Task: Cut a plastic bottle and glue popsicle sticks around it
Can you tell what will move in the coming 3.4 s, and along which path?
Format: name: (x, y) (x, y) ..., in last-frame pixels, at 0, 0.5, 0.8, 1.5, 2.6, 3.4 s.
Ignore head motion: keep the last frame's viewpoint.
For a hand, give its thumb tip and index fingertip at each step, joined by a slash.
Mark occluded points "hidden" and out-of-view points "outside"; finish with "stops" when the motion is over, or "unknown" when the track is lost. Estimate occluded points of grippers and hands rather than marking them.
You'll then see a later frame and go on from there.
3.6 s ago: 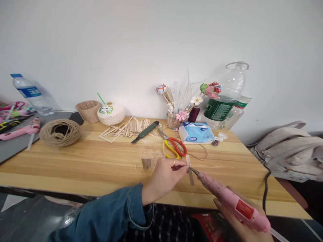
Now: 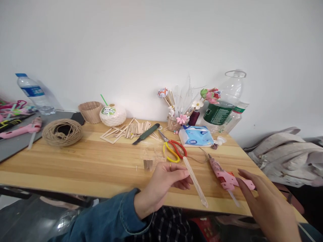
wooden popsicle stick: (195, 182) (191, 183) (189, 184) (177, 179) (154, 164) (152, 165)
cut clear plastic bottle piece with sticks glued on: (153, 160) (153, 160) (153, 160) (153, 160) (148, 161) (147, 163)
left hand: (192, 170)/(191, 178) (181, 178)/(184, 179) (180, 180)/(182, 180) (147, 183)/(152, 182) (147, 162)/(149, 162) (147, 162)/(148, 164)
right hand: (239, 182)/(237, 172) (201, 194)/(202, 189) (194, 191)/(193, 187) (179, 181)/(181, 182) (156, 166)/(158, 166) (154, 164)/(157, 164)

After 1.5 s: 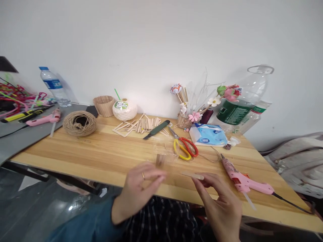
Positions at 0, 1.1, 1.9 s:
wooden popsicle stick: (193, 176) (167, 160) (165, 160)
left hand: (164, 177)/(168, 177) (161, 157)/(162, 157) (161, 157)/(161, 159)
right hand: (196, 178)/(197, 179) (170, 161)/(172, 162) (168, 160)/(169, 160)

